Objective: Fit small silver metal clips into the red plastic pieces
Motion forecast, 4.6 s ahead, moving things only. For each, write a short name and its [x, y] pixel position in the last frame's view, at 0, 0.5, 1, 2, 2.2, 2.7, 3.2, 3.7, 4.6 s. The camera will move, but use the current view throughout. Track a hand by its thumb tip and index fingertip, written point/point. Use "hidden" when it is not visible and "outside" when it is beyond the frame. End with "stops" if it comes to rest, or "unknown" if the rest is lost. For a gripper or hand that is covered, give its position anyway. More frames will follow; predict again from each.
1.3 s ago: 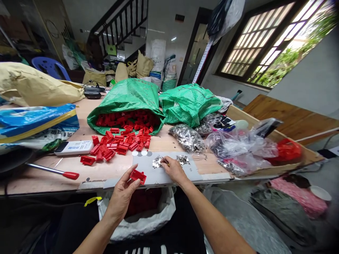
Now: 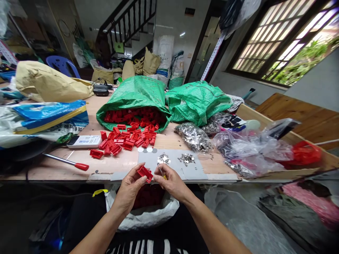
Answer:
red plastic piece: [145, 174] [150, 175] [144, 170] [145, 171] [145, 170] [145, 171] [145, 172] [144, 179] [147, 182]
small yellow-handled screwdriver: [164, 175] [161, 174] [158, 170] [152, 175] hidden hidden hidden hidden hidden
left hand: [147, 175]/[145, 163] [154, 181]/[151, 171] [147, 175]/[149, 166] [147, 176]/[149, 168] [147, 175]/[150, 168] [145, 176]/[150, 170] [147, 176]/[150, 169] [142, 174]/[145, 175] [143, 176]/[147, 177]
right hand: [153, 175]/[157, 174] [153, 179]/[158, 176] [159, 172]/[155, 169] [155, 176]/[151, 177] [154, 175]/[150, 176] [153, 176]/[149, 177] [153, 177]/[149, 175] [156, 184]/[150, 171] [150, 185]/[149, 181]

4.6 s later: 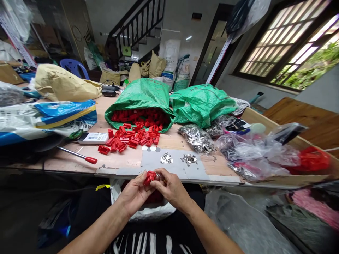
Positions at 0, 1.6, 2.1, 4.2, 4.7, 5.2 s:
bunch of red plastic pieces: [115, 143] [118, 144] [128, 151] stops
handful of red plastic pieces: hidden hidden hidden hidden [145, 123] [138, 130]
left hand: [147, 172]/[151, 173] [135, 188]/[139, 187] [137, 188]/[138, 187] unknown
right hand: [153, 180]/[152, 176] [110, 145]/[115, 137] [126, 154]/[127, 146] unknown

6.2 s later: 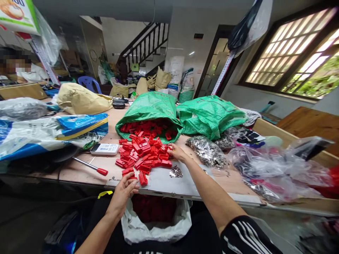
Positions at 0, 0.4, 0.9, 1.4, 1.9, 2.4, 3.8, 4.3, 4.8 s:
red plastic piece: hidden hidden hidden [158, 190] [162, 204] [163, 203] [169, 199] [162, 192] [159, 197]
left hand: [138, 180]/[135, 173] [140, 184]/[140, 176] [149, 189]/[154, 183] [159, 196]/[155, 180] [164, 205]/[161, 201] [165, 201]/[166, 198] [169, 190]/[170, 194] [167, 194]/[166, 188] [161, 202]/[161, 190]
right hand: [167, 151]/[166, 145] [166, 153]/[165, 150] [169, 163]/[166, 160] [162, 190]/[162, 187] [198, 182]/[196, 178] [194, 177]/[193, 175] [176, 195]/[172, 194] [179, 190]/[176, 190] [172, 198]/[168, 198]

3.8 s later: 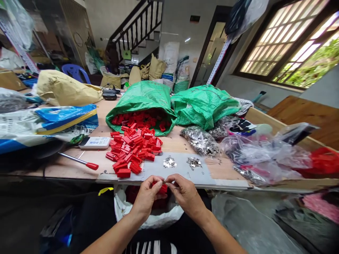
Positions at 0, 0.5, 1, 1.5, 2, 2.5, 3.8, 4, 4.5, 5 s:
red plastic piece: [163, 189] [155, 183] [152, 188] [154, 192] [155, 191] [156, 195] [149, 185] [149, 185] [151, 179] [153, 173]
small yellow-handled screwdriver: hidden [172, 181] [169, 184] [167, 187] [164, 190] [176, 188] hidden hidden hidden [169, 175]
small silver metal clip: [164, 181] [167, 178] [160, 185] [159, 187] [162, 187] hidden hidden hidden hidden hidden
left hand: [162, 180]/[164, 184] [160, 185]/[160, 178] [155, 192]/[155, 180] [156, 196]/[156, 183] [156, 196]/[156, 183] [158, 199]/[159, 186] [151, 186]/[149, 176] [152, 187]/[149, 176] [151, 180]/[149, 167] [154, 172]/[153, 163]
right hand: [169, 184]/[166, 184] [172, 180]/[170, 180] [165, 188]/[161, 188] [163, 190]/[157, 190] [165, 189]/[165, 192] [162, 192]/[167, 191] [167, 166]/[166, 166] [167, 167]/[166, 166] [171, 163]/[168, 162] [165, 176]/[162, 172]

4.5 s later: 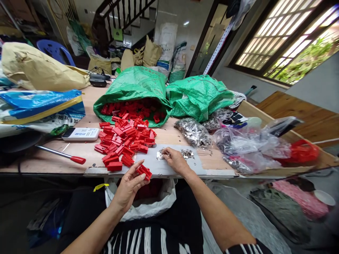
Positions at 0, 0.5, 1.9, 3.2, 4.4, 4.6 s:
left hand: [145, 173]/[142, 159] [147, 165]/[146, 155] [152, 172]/[155, 162] [152, 173]/[154, 165] [153, 173]/[154, 165] [145, 169]/[142, 171]
right hand: [165, 155]/[162, 154] [158, 169]/[156, 165] [163, 173]/[158, 169] [162, 172]/[159, 172] [159, 170]/[155, 168] [160, 171]/[154, 165]

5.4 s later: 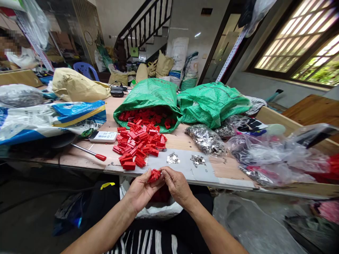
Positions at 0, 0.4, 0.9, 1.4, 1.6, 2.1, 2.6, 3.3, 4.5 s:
red plastic piece: [129, 166] [129, 166] [129, 166] [129, 166] [129, 166] [128, 164] [134, 168] [145, 180] [143, 176]
left hand: [151, 169]/[155, 169] [152, 174]/[155, 178] [152, 186]/[150, 182] [138, 180]/[136, 179] [128, 179]/[124, 173] [130, 172]/[124, 163] [134, 175]/[129, 163] [145, 180]/[145, 173] [143, 177]/[143, 170]
right hand: [162, 171]/[156, 172] [158, 184]/[156, 180] unknown

